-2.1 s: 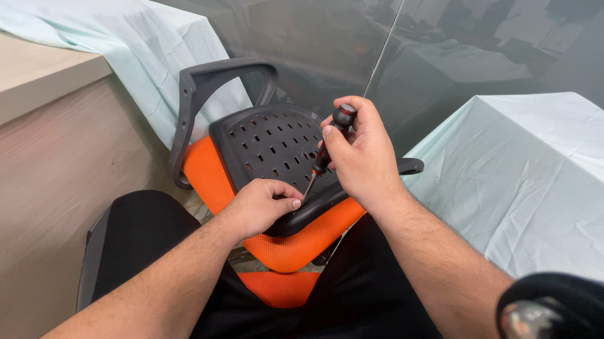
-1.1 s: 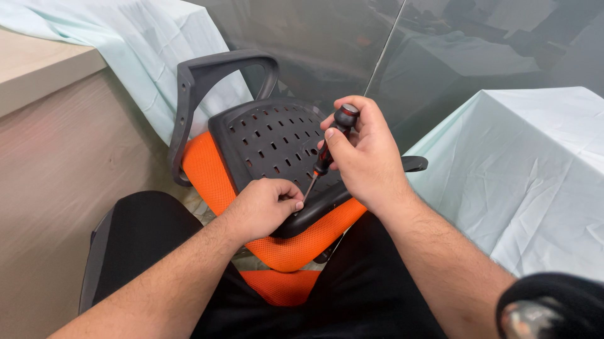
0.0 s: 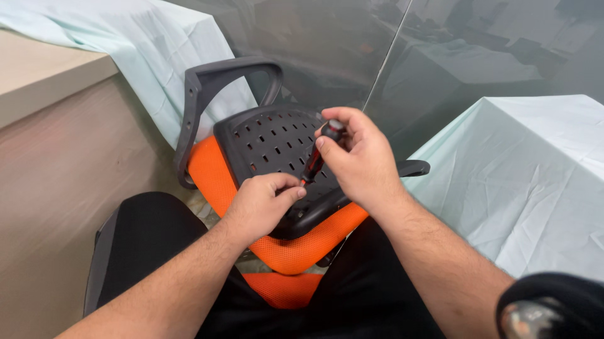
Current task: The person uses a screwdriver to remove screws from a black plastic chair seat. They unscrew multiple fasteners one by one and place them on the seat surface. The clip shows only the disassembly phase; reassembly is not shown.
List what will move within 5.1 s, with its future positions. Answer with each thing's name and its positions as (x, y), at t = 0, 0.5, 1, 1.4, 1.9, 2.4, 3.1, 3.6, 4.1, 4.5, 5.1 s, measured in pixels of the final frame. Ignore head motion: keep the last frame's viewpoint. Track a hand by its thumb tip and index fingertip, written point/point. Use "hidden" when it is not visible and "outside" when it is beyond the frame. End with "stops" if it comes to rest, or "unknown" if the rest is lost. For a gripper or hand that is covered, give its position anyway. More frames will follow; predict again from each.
black and red screwdriver: (315, 162) (323, 157) (329, 156) (323, 158) (329, 159) (324, 160) (321, 165) (322, 160) stops
left hand: (300, 194)/(297, 192) (297, 202)/(299, 199) (289, 210)/(293, 208) (290, 210)/(294, 208) (293, 211)/(297, 208) (289, 211)/(298, 210) (321, 187)/(320, 186) (319, 174)/(321, 168) (325, 171)/(325, 164) (325, 173)/(324, 163) (322, 164)/(329, 155)
right hand: (321, 140)/(324, 116) (323, 138)/(332, 120) (329, 134)/(341, 116) (323, 138)/(333, 120) (328, 139)/(338, 122) (323, 141)/(331, 124) (328, 159)/(328, 117) (333, 136)/(324, 109) (343, 118)/(328, 107) (335, 122)/(324, 107) (351, 116)/(332, 104)

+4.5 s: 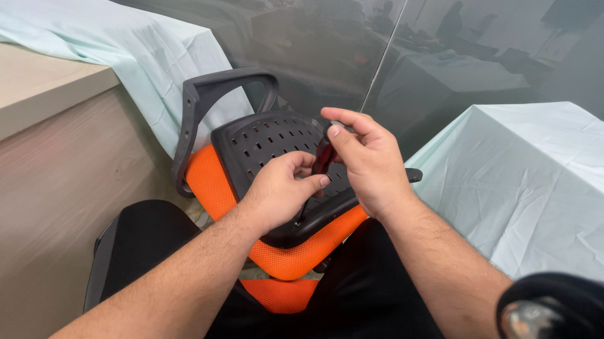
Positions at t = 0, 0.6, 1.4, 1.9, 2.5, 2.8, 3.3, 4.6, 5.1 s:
left hand: (326, 180)/(324, 170) (322, 170)/(329, 162) (325, 176)/(321, 167) (330, 176)/(328, 165) (328, 179)/(324, 167) (327, 173)/(326, 164) (330, 169)/(333, 160) (298, 224)/(297, 223) (318, 165)/(329, 162)
right hand: (335, 130)/(324, 115) (350, 124)/(332, 113) (344, 126)/(329, 117) (336, 128)/(328, 108) (340, 121)/(327, 110) (341, 121)/(327, 111) (342, 123)/(331, 106) (340, 121)/(324, 113) (332, 123)/(321, 115)

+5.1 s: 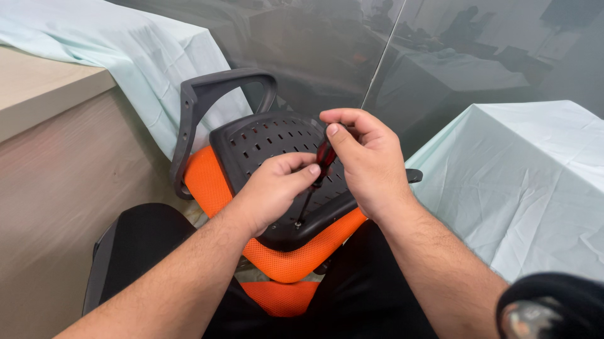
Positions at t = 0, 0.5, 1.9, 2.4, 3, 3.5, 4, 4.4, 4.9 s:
left hand: (318, 168)/(330, 164) (324, 165)/(332, 165) (328, 169)/(329, 161) (326, 166)/(330, 157) (331, 175)/(325, 162) (329, 170)/(335, 163) (329, 168)/(331, 159) (328, 169)/(326, 161) (332, 179)/(325, 166)
right hand: (333, 126)/(321, 119) (341, 127)/(322, 116) (340, 124)/(327, 107) (348, 123)/(329, 116) (336, 124)/(322, 116) (340, 122)/(330, 108) (345, 130)/(330, 117) (347, 129)/(328, 116) (331, 128)/(319, 117)

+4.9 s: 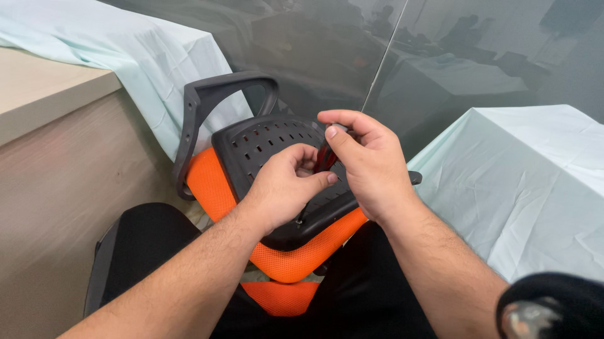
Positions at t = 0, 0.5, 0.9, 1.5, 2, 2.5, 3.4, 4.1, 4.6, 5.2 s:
left hand: (332, 180)/(324, 168) (331, 170)/(335, 159) (328, 167)/(335, 160) (327, 179)/(321, 166) (297, 223)/(299, 220) (297, 223)/(297, 221) (300, 224)/(302, 221) (310, 209)/(311, 200) (327, 176)/(328, 167) (327, 175)/(322, 164)
right hand: (331, 129)/(320, 118) (337, 124)/(324, 102) (339, 124)/(324, 111) (329, 134)/(319, 119) (337, 127)/(322, 116) (334, 128)/(322, 113) (336, 125)/(324, 113) stops

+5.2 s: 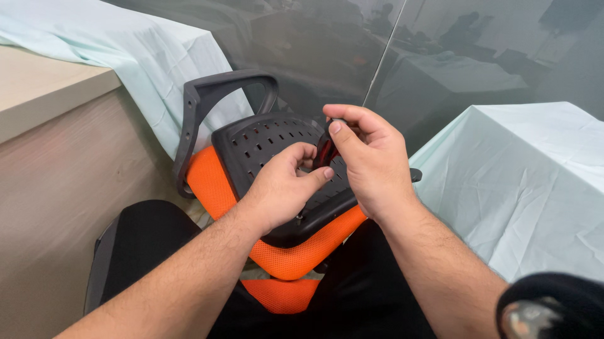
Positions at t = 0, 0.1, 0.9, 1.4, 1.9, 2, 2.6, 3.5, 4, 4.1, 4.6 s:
left hand: (329, 173)/(324, 162) (328, 167)/(333, 157) (301, 222)/(300, 218) (299, 221)/(297, 218) (303, 220)/(306, 215) (301, 222)/(301, 218) (304, 222)/(306, 217) (302, 222)/(299, 218) (303, 219)/(306, 215) (301, 221)/(300, 216) (303, 219)/(307, 215)

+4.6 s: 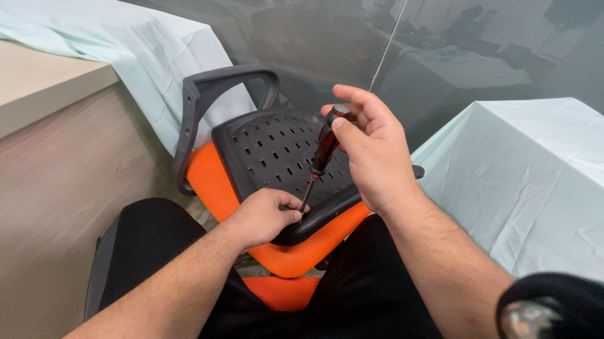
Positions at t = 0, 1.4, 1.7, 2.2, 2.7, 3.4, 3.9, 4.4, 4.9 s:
left hand: (303, 215)/(307, 212) (320, 187)/(325, 176) (333, 161)/(329, 155) (332, 151)/(338, 145) (335, 162)/(331, 148) (333, 156)/(331, 144) (333, 182)/(322, 161) (301, 218)/(299, 212) (307, 214)/(311, 205)
right hand: (340, 122)/(335, 94) (339, 119)/(329, 93) (339, 114)/(331, 102) (344, 118)/(334, 96) (341, 120)/(327, 99) (338, 116)/(326, 94) (329, 122)/(327, 96) (330, 126)/(326, 103) (325, 125)/(322, 98)

